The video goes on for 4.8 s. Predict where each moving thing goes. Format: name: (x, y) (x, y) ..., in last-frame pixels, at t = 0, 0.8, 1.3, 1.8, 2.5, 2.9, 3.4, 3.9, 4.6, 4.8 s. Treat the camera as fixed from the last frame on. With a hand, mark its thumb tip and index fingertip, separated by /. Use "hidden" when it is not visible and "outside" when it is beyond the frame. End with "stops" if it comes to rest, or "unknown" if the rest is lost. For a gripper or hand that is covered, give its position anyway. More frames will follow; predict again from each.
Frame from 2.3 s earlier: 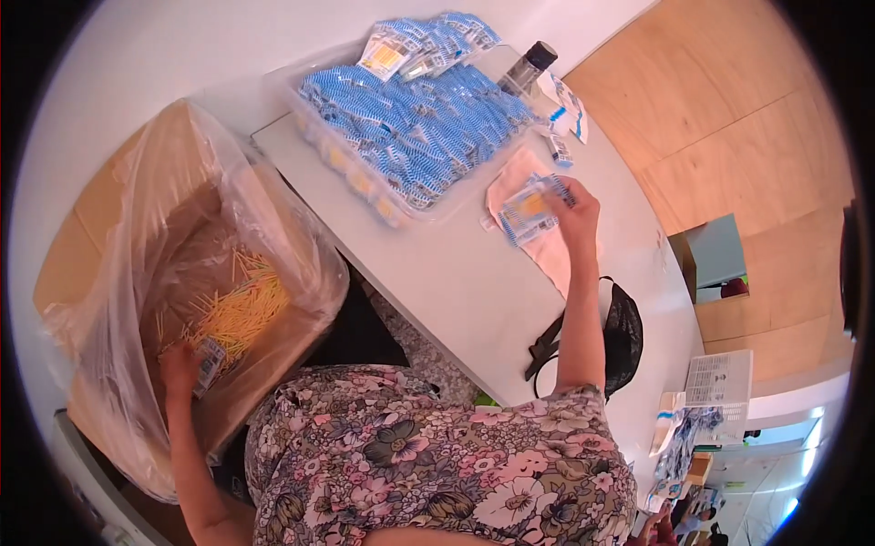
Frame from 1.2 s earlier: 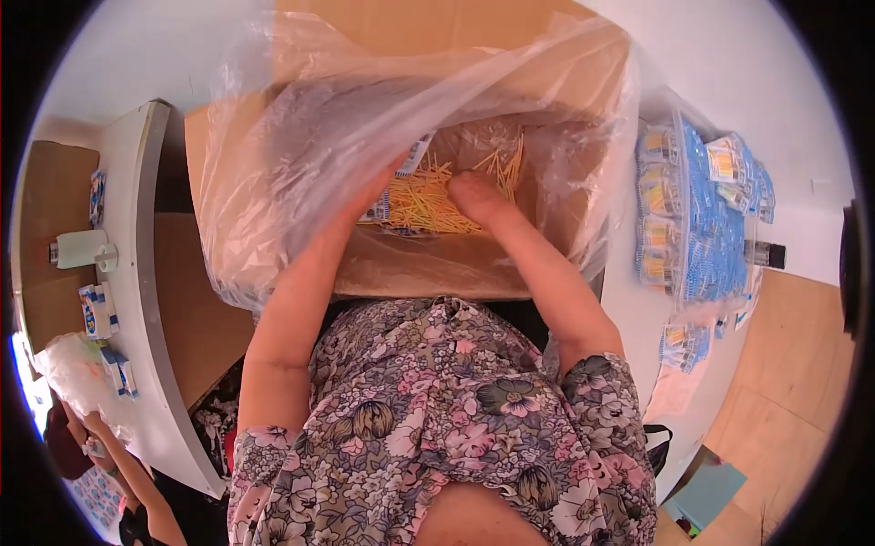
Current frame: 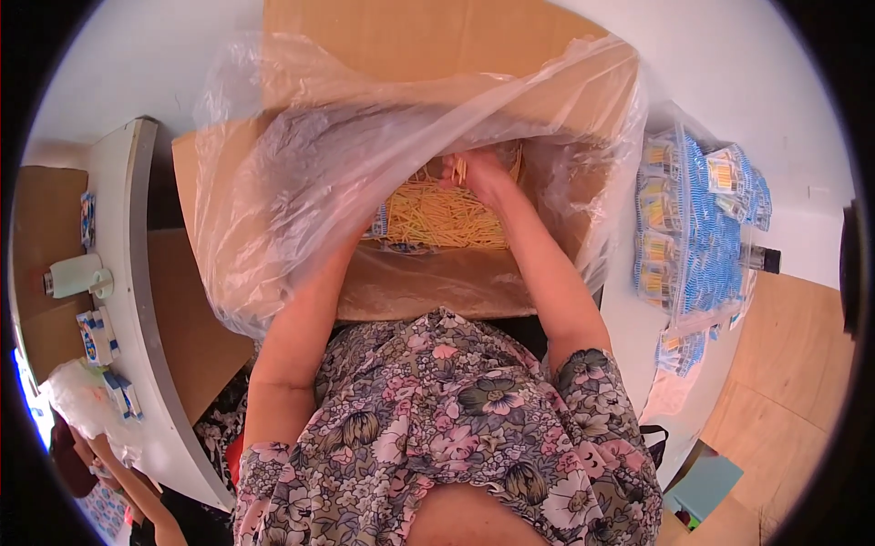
small blue-and-white plastic packet: hidden (393, 173) (434, 205) (464, 206) (485, 210) (506, 213) (687, 346) (675, 350) stops
small blue-and-white plastic packet: hidden hidden hidden hidden (360, 220) (360, 220) (360, 220) (362, 216) (399, 186) (392, 208)
bunch of yellow sticks: (459, 169) (463, 171) (465, 173) (544, 187) (523, 199) (511, 227) (685, 346) hidden hidden hidden
left hand: (379, 169)/(374, 151) (390, 162)/(376, 140) (438, 210)/(445, 207) (457, 201)/(462, 201) (473, 222)/(479, 216) (497, 222)/(506, 219) (359, 213)/(354, 200) (353, 203)/(353, 187) (390, 183)/(381, 155) (393, 193)/(382, 176)
right hand: (451, 144)/(444, 151) (446, 108)/(439, 109) (455, 156)/(435, 171) (541, 165)/(536, 181) (507, 184)/(510, 199) (546, 205)/(536, 181) (700, 352)/(709, 346) (712, 347)/(726, 344) (441, 201)/(446, 202) (443, 206)/(442, 205)

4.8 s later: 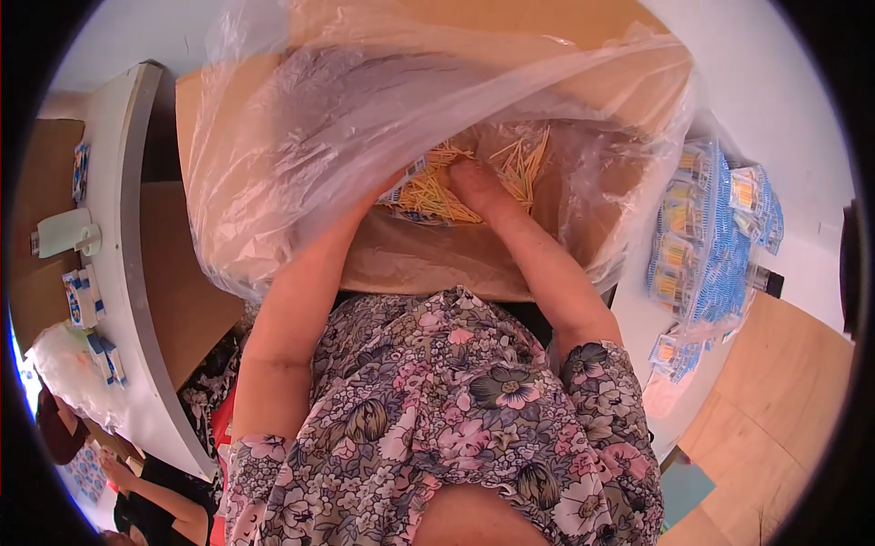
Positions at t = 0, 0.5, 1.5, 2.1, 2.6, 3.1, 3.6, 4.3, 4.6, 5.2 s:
small blue-and-white plastic packet: (406, 175) (419, 157) (460, 205) (457, 187) (464, 197) (485, 215) (676, 350) stops
small blue-and-white plastic packet: hidden hidden hidden hidden hidden hidden (358, 174) (396, 181) (401, 165) (407, 170)
bunch of yellow sticks: hidden (460, 160) (492, 152) (521, 181) (493, 176) (482, 216) (666, 347) hidden hidden hidden
left hand: (408, 159)/(398, 141) (405, 147)/(399, 131) (451, 201)/(460, 193) (448, 181)/(454, 181) (455, 195)/(465, 185) (457, 193)/(460, 189) (346, 175)/(351, 148) (388, 182)/(385, 163) (386, 148)/(387, 119) (380, 143)/(377, 122)
right hand: (458, 178)/(456, 177) (461, 173)/(463, 171) (466, 153)/(474, 163) (519, 152)/(524, 171) (486, 154)/(490, 169) (504, 218)/(509, 210) (675, 354)/(683, 348) (477, 209)/(479, 198) (485, 167)/(484, 166) (453, 179)/(454, 177)

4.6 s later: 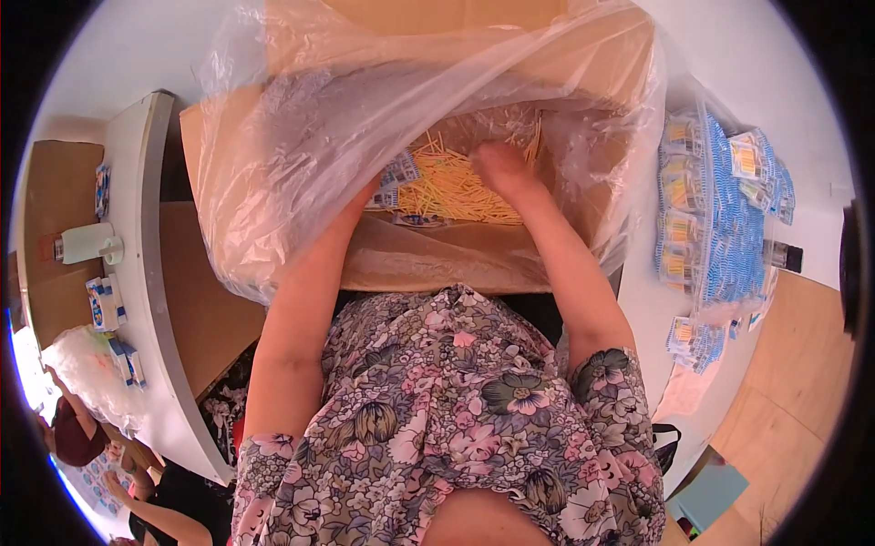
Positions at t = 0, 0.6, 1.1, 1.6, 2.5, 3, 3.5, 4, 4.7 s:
small blue-and-white plastic packet: (398, 172) (402, 175) (402, 175) (461, 195) (482, 188) (460, 182) (439, 177) (432, 196) (433, 215)
bunch of yellow sticks: hidden hidden (470, 155) (485, 146) (473, 155) (496, 182) (511, 203) (465, 192) (437, 225)
left hand: (383, 157)/(381, 130) (372, 151)/(370, 133) (396, 147)/(389, 128) (462, 200)/(470, 184) (483, 198)/(480, 183) (471, 169)/(475, 158) (420, 177)/(434, 178) (428, 208)/(430, 206) (428, 209)/(427, 203)
right hand: (482, 167)/(482, 166) (454, 183)/(455, 181) (460, 140)/(454, 150) (484, 118)/(472, 113) (471, 135)/(463, 132) (481, 127)/(476, 121) (504, 190)/(511, 191) (451, 168)/(458, 177) (453, 219)/(453, 202)

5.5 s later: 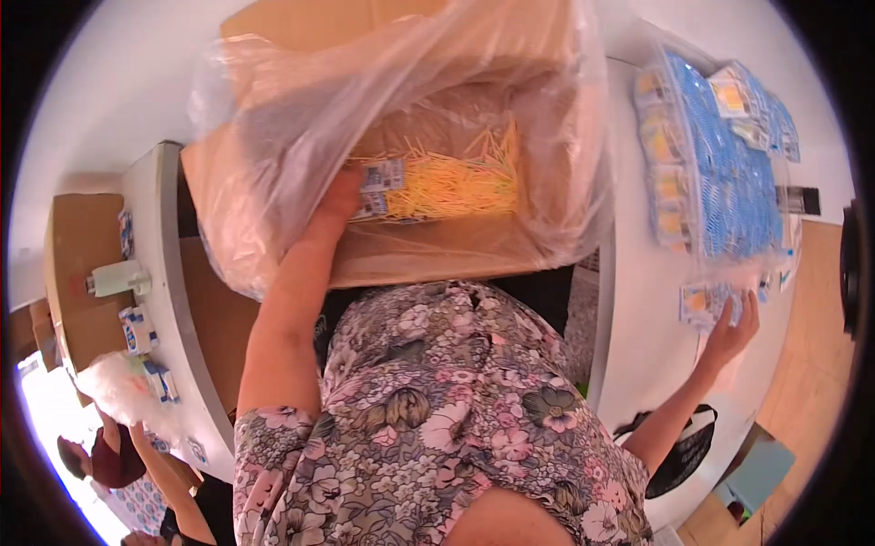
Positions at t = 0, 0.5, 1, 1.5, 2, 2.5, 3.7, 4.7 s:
small blue-and-white plastic packet: (380, 175) (385, 182) (389, 185) (384, 208) (399, 157) (421, 175) (439, 195) (439, 192)
bunch of yellow sticks: hidden hidden hidden hidden (455, 173) (448, 201) (454, 139) (426, 150)
left hand: (353, 192)/(354, 178) (368, 183)/(377, 163) (375, 161)/(372, 138) (388, 158)/(385, 138) (389, 149)/(384, 125) (414, 177)/(409, 169) (436, 197)/(444, 191) (438, 190)/(450, 178)
right hand: (733, 300)/(748, 291) (641, 260)/(639, 252) (451, 183)/(456, 183) (443, 196)/(446, 192) (455, 184)/(459, 173) (430, 192)/(434, 202) (439, 127)/(429, 153) (443, 196)/(433, 127)

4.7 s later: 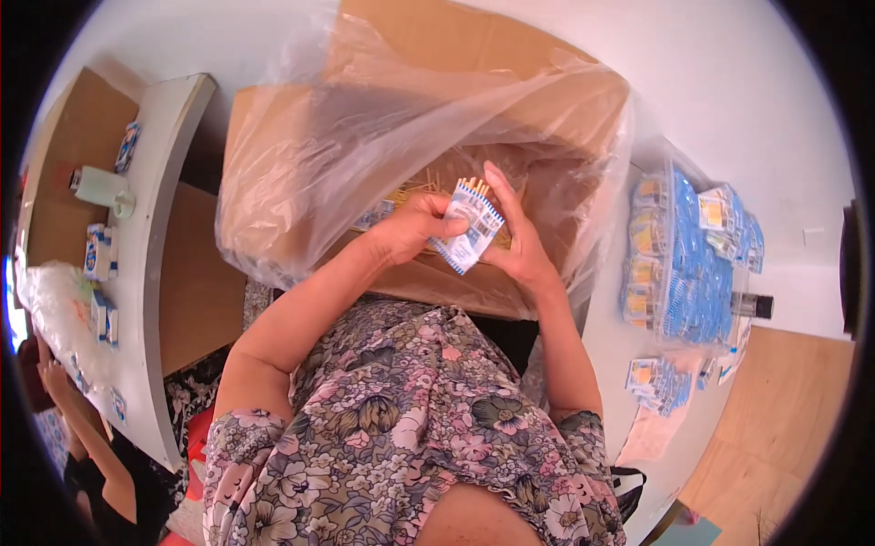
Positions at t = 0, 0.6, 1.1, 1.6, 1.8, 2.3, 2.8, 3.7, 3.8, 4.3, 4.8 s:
small blue-and-white plastic packet: (466, 229) (475, 238) (481, 265) (462, 233) (461, 227) (459, 231) (456, 224) (465, 229) (470, 234) (641, 370) (652, 374)
bunch of yellow sticks: (473, 191) (463, 198) (479, 224) (480, 270) (506, 261) (493, 262) (493, 263) (470, 227) (471, 238) (633, 376) (649, 376)
left hand: (468, 228)/(478, 221) (476, 235)/(484, 230) (470, 260)/(475, 254) (456, 232)/(461, 232) (452, 228)/(456, 228) (453, 229)/(460, 228) (450, 223)/(454, 225) (457, 231)/(464, 230) (456, 235)/(461, 236) (430, 216)/(435, 211) (372, 199)/(370, 192)
right hand: (474, 234)/(485, 174) (459, 244)/(472, 180) (482, 226)/(488, 215) (478, 263)/(485, 263) (495, 241)/(504, 250) (479, 245)/(484, 248) (481, 247)/(483, 247) (484, 201)/(488, 205) (487, 216)/(490, 213) (649, 378)/(660, 367) (669, 380)/(682, 375)

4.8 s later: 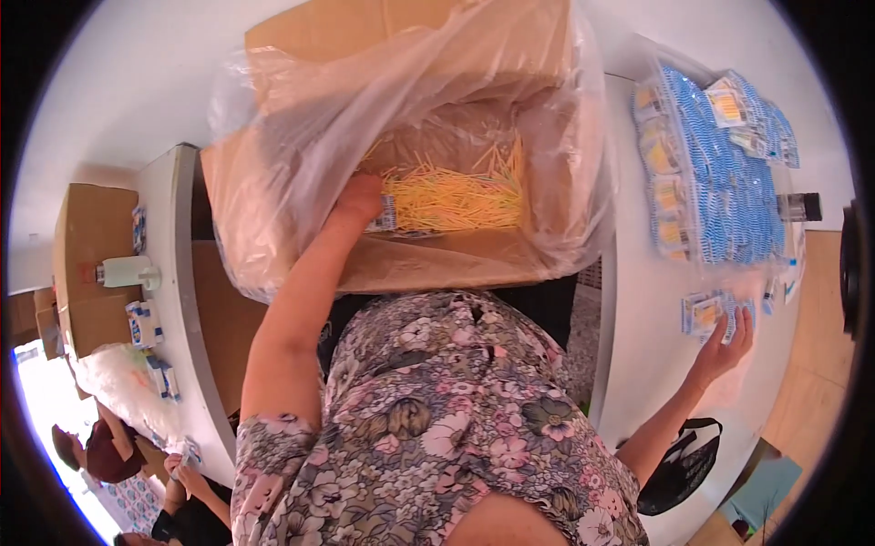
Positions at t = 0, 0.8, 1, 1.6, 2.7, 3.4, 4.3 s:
small blue-and-white plastic packet: (380, 212) (388, 200) (401, 160) hidden hidden (466, 232) (477, 243)
bunch of yellow sticks: hidden hidden hidden hidden (470, 156) (467, 189) (464, 198)
left hand: (372, 196)/(369, 190) (380, 183)/(382, 168) (391, 168)/(388, 154) (374, 161)/(382, 137) (388, 158)/(385, 144) (453, 236)/(465, 228) (472, 232)/(477, 226)
right hand: (728, 317)/(741, 309) (570, 257)/(570, 248) (487, 205)/(487, 198) (463, 183)/(460, 173) (455, 110)/(457, 115) (461, 154)/(451, 158) (475, 182)/(455, 170)

